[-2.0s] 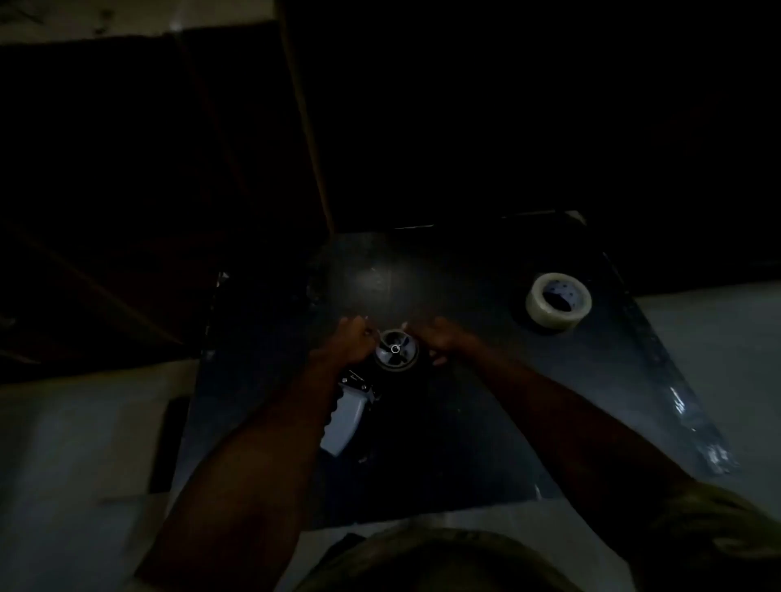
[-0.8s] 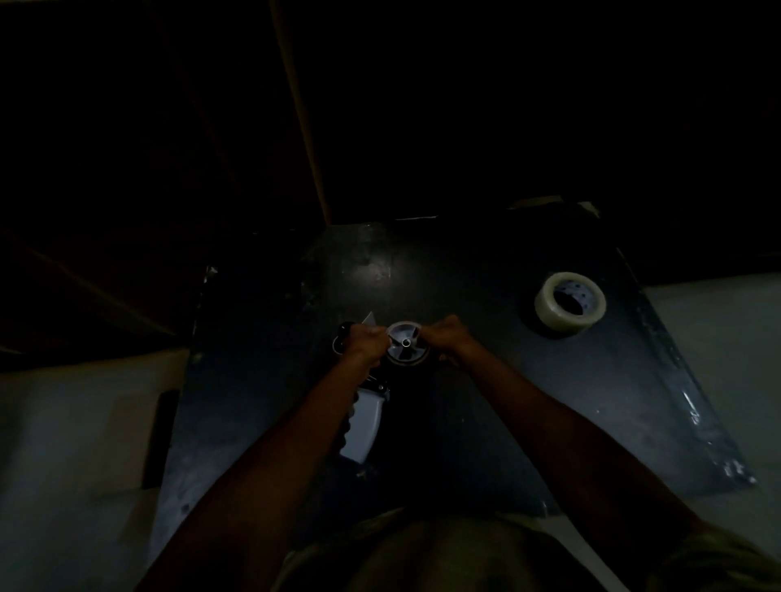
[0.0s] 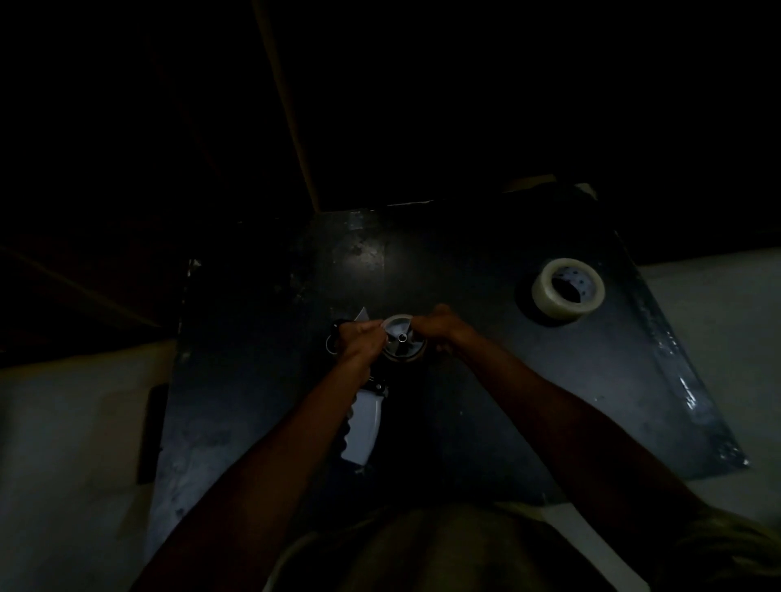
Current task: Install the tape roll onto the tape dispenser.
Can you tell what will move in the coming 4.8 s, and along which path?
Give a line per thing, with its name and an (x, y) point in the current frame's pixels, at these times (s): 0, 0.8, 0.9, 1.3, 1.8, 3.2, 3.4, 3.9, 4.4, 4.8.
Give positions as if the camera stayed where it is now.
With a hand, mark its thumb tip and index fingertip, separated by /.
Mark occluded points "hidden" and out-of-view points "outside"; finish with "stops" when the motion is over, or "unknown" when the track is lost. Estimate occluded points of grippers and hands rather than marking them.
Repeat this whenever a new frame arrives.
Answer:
left hand: (384, 331)/(385, 326) (392, 341)/(387, 335) (388, 347)/(390, 340) (399, 340)/(394, 347) (402, 340)/(390, 342) (393, 346)/(386, 357) (391, 346)/(386, 354) (389, 343)/(383, 352) (381, 376)/(377, 325) (392, 382)/(360, 306)
right hand: (416, 331)/(418, 326) (412, 340)/(414, 341) (416, 349)/(418, 346) (398, 342)/(412, 334) (396, 339)/(414, 329) (414, 343)/(431, 334) (412, 341)/(431, 332) (409, 339)/(426, 331) (389, 376)/(406, 323) (390, 367)/(405, 327)

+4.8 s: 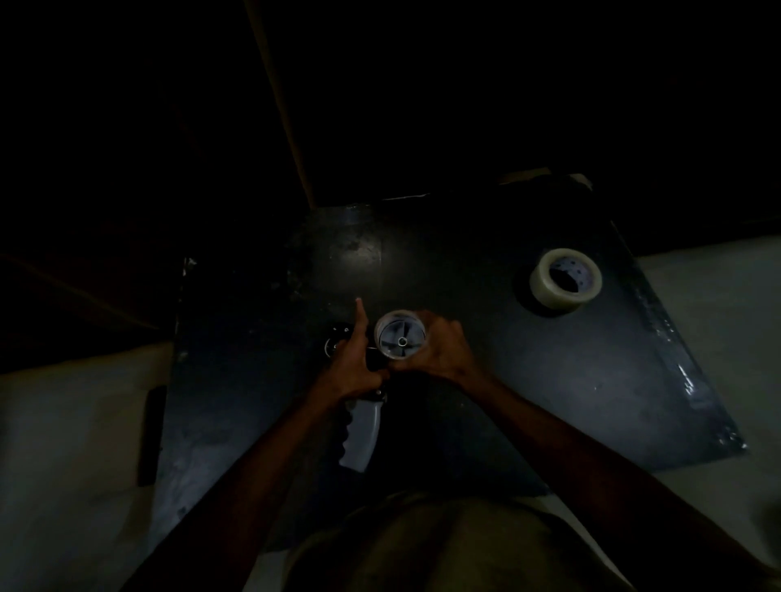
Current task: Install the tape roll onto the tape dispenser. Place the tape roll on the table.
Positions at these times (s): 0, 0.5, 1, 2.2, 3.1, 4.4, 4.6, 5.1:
tape dispenser with grey handle: (372, 388) (373, 389) (374, 389) (370, 384) (378, 376) (370, 371) stops
empty cardboard tape roll: (400, 336) (399, 337) (400, 339) (397, 334) (460, 348) (665, 398) (661, 396) (651, 398)
left hand: (392, 376)/(358, 301) (378, 374)/(355, 310) (381, 369)/(363, 310) (382, 365)/(381, 327) (388, 349)/(396, 324) (545, 364)/(559, 342) (532, 361)/(546, 339) (494, 361)/(501, 334)
right hand: (389, 361)/(403, 320) (384, 362)/(402, 320) (389, 366)/(404, 320) (389, 364)/(398, 315) (451, 382)/(482, 323) (635, 404)/(677, 392) (631, 405)/(687, 391) (556, 381)/(601, 348)

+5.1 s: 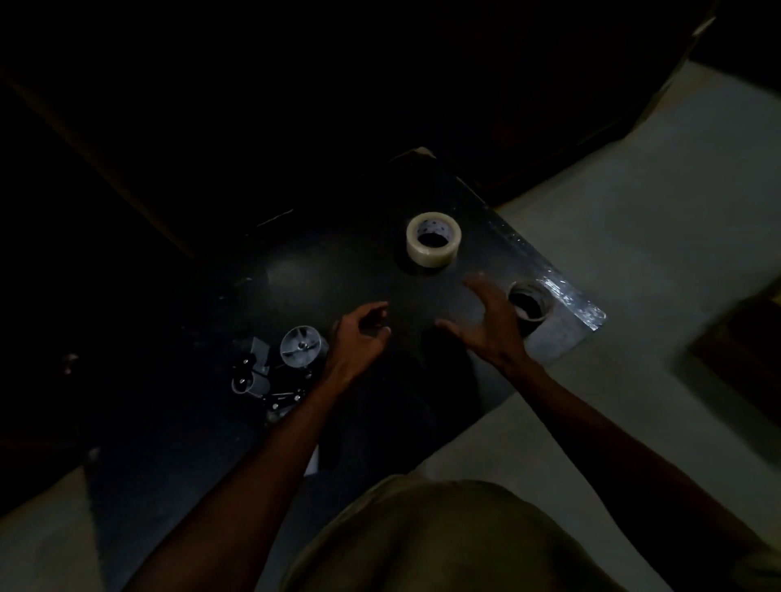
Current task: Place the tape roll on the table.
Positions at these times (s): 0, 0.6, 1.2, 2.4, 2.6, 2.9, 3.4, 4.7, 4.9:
tape dispenser with grey handle: (283, 385) (283, 385) (285, 390) (250, 351) (260, 352) (267, 355) (269, 355) (300, 356) (302, 357)
left hand: (386, 330)/(385, 304) (272, 388)/(269, 371) (240, 434)/(247, 421) (195, 361)/(226, 368) (208, 357)/(233, 365) (219, 354)/(249, 366) (220, 350)/(273, 363) (266, 367)/(316, 376) (235, 410)/(271, 396)
right hand: (439, 325)/(465, 284) (316, 452)/(337, 425) (265, 445)/(274, 438) (244, 410)/(254, 409) (255, 411)/(262, 412) (259, 409)/(263, 414) (266, 405)/(271, 402) (297, 387)/(302, 393) (299, 386)/(310, 395)

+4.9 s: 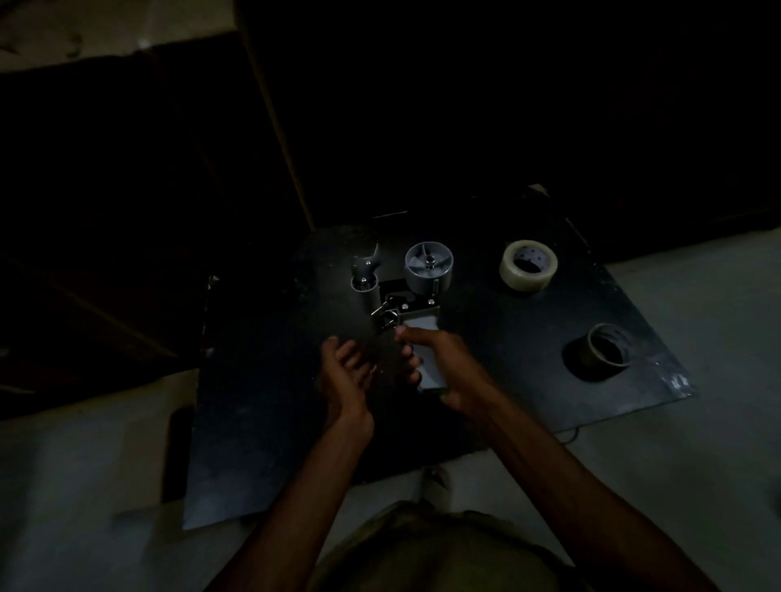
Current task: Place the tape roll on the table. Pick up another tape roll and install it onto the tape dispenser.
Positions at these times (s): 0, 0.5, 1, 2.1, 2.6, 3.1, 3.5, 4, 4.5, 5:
tape dispenser with grey handle: (409, 305) (403, 329) (405, 333) stops
full clear tape roll: (528, 265) (528, 265) (528, 265) (451, 256) (439, 264) (450, 263) (447, 280) (436, 273) (431, 277) (429, 276)
left hand: (340, 337)/(365, 339) (323, 349)/(338, 345) (348, 326)/(365, 326) (434, 257)/(432, 262) (435, 274)/(418, 248) (436, 285)/(427, 250) (440, 295)/(424, 262) (417, 276)/(406, 257) (399, 261)/(402, 261) (382, 268)/(392, 263)
right hand: (393, 334)/(398, 346) (398, 356)/(398, 363) (401, 354)/(405, 363) (439, 269)/(463, 283) (439, 264)/(436, 260) (455, 250)/(454, 272) (475, 226)/(449, 273) (430, 295)/(442, 249) (427, 297)/(427, 250) (434, 295)/(425, 248)

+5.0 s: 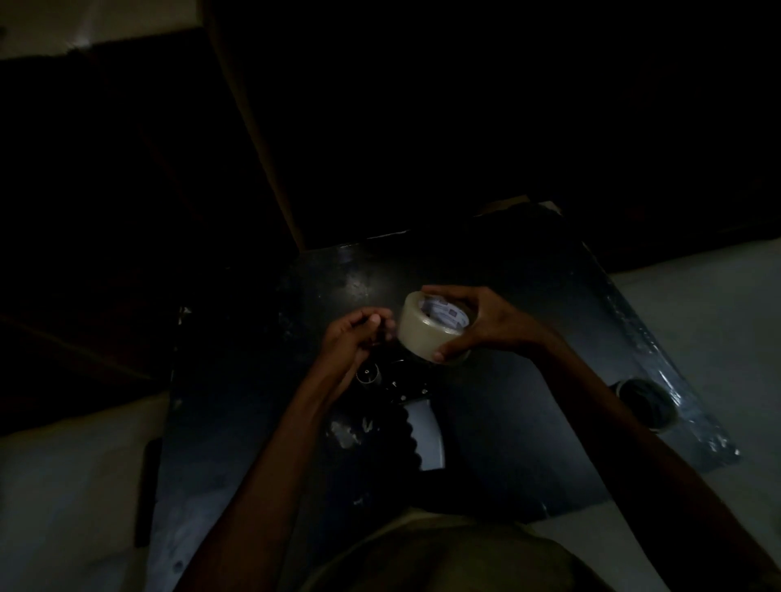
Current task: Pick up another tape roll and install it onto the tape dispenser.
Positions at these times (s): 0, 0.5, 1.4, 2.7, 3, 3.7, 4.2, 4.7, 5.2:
full clear tape roll: (434, 326) (416, 310) (418, 333) (413, 335) (417, 334) stops
left hand: (380, 320)/(391, 316) (355, 315)/(358, 301) (390, 335)/(393, 322) (387, 350)/(394, 336) (397, 351)/(406, 317) (394, 355)/(411, 333) (402, 373)/(411, 308) (410, 369)/(414, 314) (409, 373)/(414, 314)
right hand: (443, 359)/(430, 295) (426, 352)/(402, 265) (428, 368)/(422, 295) (419, 369)/(416, 302) (430, 373)/(424, 303) (430, 369)/(417, 303) (449, 354)/(448, 327) (434, 360)/(435, 328) (447, 354)/(452, 328)

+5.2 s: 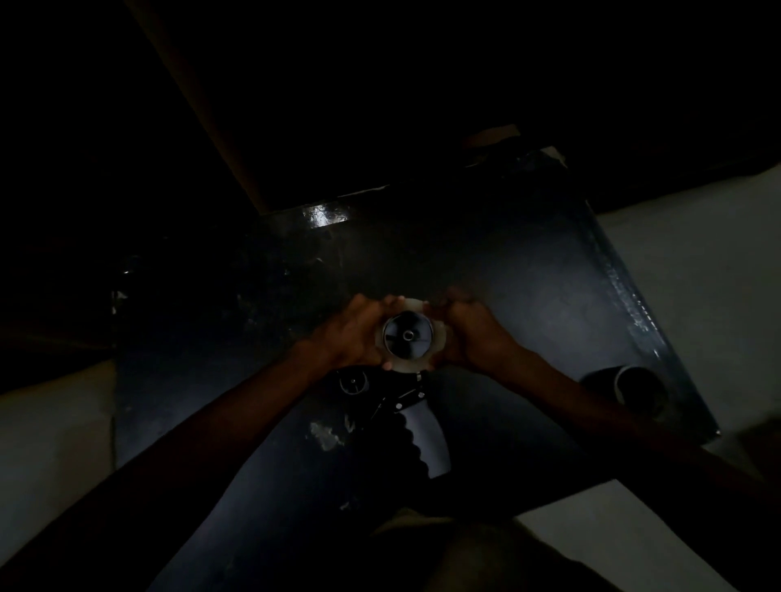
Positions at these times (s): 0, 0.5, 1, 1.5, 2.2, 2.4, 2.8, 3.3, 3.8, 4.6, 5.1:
tape dispenser with grey handle: (398, 394) (398, 394) (398, 394) (398, 394) (404, 399) (404, 400) (405, 396) (402, 388) (396, 380) (394, 378) (389, 371)
left hand: (395, 369)/(398, 298) (396, 372)/(399, 299) (396, 372)/(400, 302) (394, 370)/(397, 304) (371, 371)/(377, 338) (383, 368)/(374, 355) (374, 368)/(371, 373) (382, 379)/(380, 382) (367, 386)/(360, 373) (337, 390)/(338, 390) (337, 390)/(339, 379)
right hand: (438, 349)/(443, 316) (428, 364)/(431, 321) (428, 353)/(432, 321) (428, 355)/(431, 322) (430, 377)/(431, 329) (425, 383)/(430, 348) (407, 433)/(424, 380) (405, 407)/(420, 369) (402, 394)/(423, 368) (402, 391)/(422, 365) (381, 395)/(374, 382)

